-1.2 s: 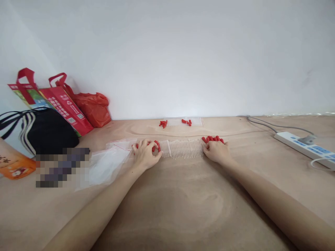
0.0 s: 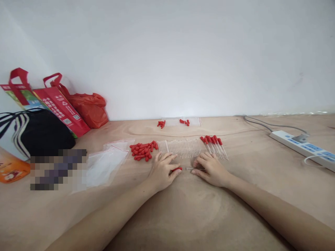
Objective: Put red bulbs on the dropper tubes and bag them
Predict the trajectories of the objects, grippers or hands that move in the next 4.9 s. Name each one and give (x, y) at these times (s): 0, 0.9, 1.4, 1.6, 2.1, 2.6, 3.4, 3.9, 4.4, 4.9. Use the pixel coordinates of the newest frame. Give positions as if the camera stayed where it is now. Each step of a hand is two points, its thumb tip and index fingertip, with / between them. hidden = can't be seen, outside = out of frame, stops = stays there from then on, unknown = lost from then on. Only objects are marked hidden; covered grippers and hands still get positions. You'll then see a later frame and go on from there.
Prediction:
red rubber bulb: (179, 169) (182, 167) (184, 173) (184, 172) (181, 173) (178, 169) (187, 149) (203, 139) stops
clear dropper tube: (192, 169) (190, 167) (190, 172) (189, 172) (188, 172) (188, 169) (197, 155) (208, 146) stops
left hand: (180, 170)/(182, 168) (181, 168)/(184, 168) (183, 172)/(184, 178) (183, 172)/(185, 176) (184, 173)/(184, 176) (182, 169)/(180, 170) (179, 168)/(179, 155) (177, 168)/(179, 159) (171, 160)/(171, 157) (154, 150)/(153, 147)
right hand: (193, 171)/(196, 169) (192, 167)/(190, 169) (191, 172)/(189, 173) (191, 170)/(189, 172) (189, 171)/(188, 176) (194, 168)/(191, 169) (200, 158)/(199, 159) (210, 144)/(211, 144) (202, 143)/(203, 146) (203, 143)/(203, 146)

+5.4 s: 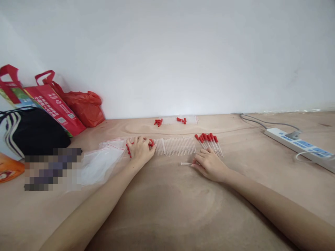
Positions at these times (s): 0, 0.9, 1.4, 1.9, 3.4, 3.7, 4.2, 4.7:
red rubber bulb: hidden (167, 169) (174, 164) (174, 168) (195, 137) stops
clear dropper tube: (187, 164) (186, 170) (184, 164) (182, 168) (202, 144) (202, 145) hidden hidden
left hand: (155, 144)/(151, 146) (169, 169)/(169, 166) (175, 164)/(176, 165) (177, 168)/(177, 171) (171, 162)/(172, 150) (170, 164)/(171, 157) (158, 151)/(154, 148) (151, 143)/(148, 143)
right hand: (192, 165)/(196, 166) (190, 169)/(193, 169) (190, 164)/(192, 167) (187, 168)/(186, 169) (202, 145)/(200, 143) (206, 142)/(206, 142) (197, 143)/(198, 146) (196, 143)/(198, 147)

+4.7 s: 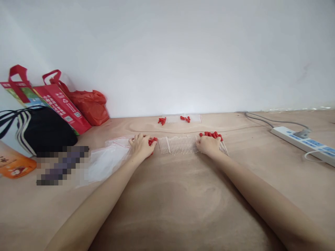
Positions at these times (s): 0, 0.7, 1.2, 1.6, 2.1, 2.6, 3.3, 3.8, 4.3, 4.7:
red rubber bulb: hidden (153, 133) (177, 162) (179, 161) (181, 162) (182, 165) (181, 168) (182, 168) (200, 133) (199, 134)
clear dropper tube: hidden (189, 163) (191, 158) (188, 160) (189, 163) (188, 166) (187, 168) (186, 168) (204, 141) (203, 142)
left hand: (156, 141)/(153, 140) (156, 136)/(155, 135) (173, 166)/(177, 164) (179, 162)/(181, 162) (180, 164)/(183, 165) (183, 167)/(183, 169) (183, 169)/(183, 171) (183, 169)/(183, 170) (182, 175)/(187, 164) (182, 180)/(190, 167)
right hand: (200, 141)/(202, 146) (194, 163)/(198, 165) (197, 161)/(191, 159) (194, 162)/(190, 163) (194, 164)/(189, 164) (192, 166)/(189, 168) (188, 168)/(188, 172) (188, 168)/(188, 169) (202, 138)/(203, 139) (200, 138)/(201, 139)

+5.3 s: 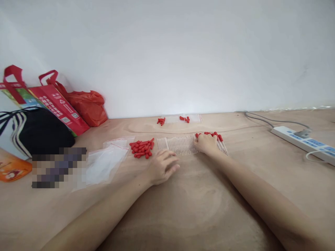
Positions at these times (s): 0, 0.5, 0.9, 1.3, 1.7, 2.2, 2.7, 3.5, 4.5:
red rubber bulb: hidden hidden (170, 145) (177, 158) (177, 161) (179, 165) (178, 168) (195, 140) (195, 136)
clear dropper tube: hidden (186, 162) (189, 159) (186, 158) (185, 161) (186, 164) (186, 166) (203, 146) hidden
left hand: (177, 165)/(179, 160) (154, 141)/(151, 144) (169, 146)/(169, 146) (175, 160)/(178, 159) (178, 161)/(179, 162) (180, 165)/(180, 168) (182, 168)/(180, 170) (177, 164)/(178, 156) (181, 171)/(187, 169)
right hand: (197, 140)/(199, 142) (191, 164)/(193, 164) (194, 160)/(195, 162) (193, 160)/(189, 159) (192, 162)/(187, 162) (195, 162)/(186, 164) (191, 166)/(187, 168) (203, 148)/(199, 147) (195, 142)/(198, 143)

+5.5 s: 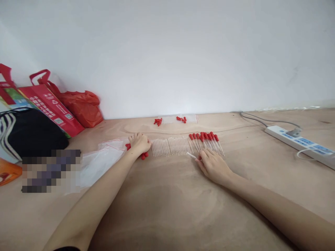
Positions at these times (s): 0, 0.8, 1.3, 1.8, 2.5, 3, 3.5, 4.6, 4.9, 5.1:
red rubber bulb: hidden (176, 165) (176, 164) (177, 169) (177, 172) (187, 144) (191, 137) stops
clear dropper tube: (194, 157) (186, 164) (185, 164) (185, 168) (184, 172) (195, 151) (196, 146) stops
clear dropper tube: hidden hidden hidden hidden hidden hidden hidden (191, 148) (197, 154) (196, 154)
left hand: (153, 141)/(149, 145) (178, 172)/(180, 162) (176, 164)/(178, 166) (179, 169)/(180, 171) (180, 173)/(180, 175) (174, 165)/(174, 158) (176, 168)/(179, 166) (140, 143)/(139, 145) stops
right hand: (197, 159)/(200, 162) (193, 166)/(188, 165) (192, 166)/(186, 165) (192, 168)/(185, 167) (188, 171)/(185, 174) (198, 154)/(194, 153) (201, 139)/(202, 138) (194, 151)/(197, 152) (199, 160)/(203, 162) (198, 159)/(202, 161)

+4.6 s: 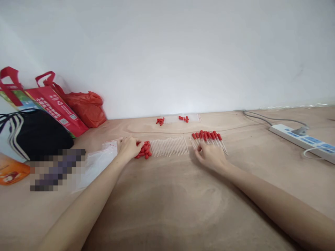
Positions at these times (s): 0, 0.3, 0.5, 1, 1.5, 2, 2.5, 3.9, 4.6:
red rubber bulb: hidden hidden hidden (160, 141) (179, 162) (179, 163) (181, 167) (195, 138) (194, 136)
clear dropper tube: (194, 146) (200, 153) (199, 153) (195, 154) (186, 161) (187, 164) (187, 167) (202, 145) (198, 142)
left hand: (143, 142)/(141, 144) (143, 142)/(141, 146) (143, 142)/(141, 144) (157, 144)/(157, 141) (179, 164)/(180, 163) (179, 164)/(181, 165) (181, 167)/(182, 170) (177, 165)/(178, 159) (178, 166)/(178, 167)
right hand: (197, 150)/(200, 151) (203, 158)/(206, 160) (201, 158)/(205, 160) (201, 157)/(200, 159) (194, 164)/(189, 163) (194, 166)/(187, 163) (195, 166)/(189, 167) (200, 145)/(197, 141) (197, 139)/(199, 140)

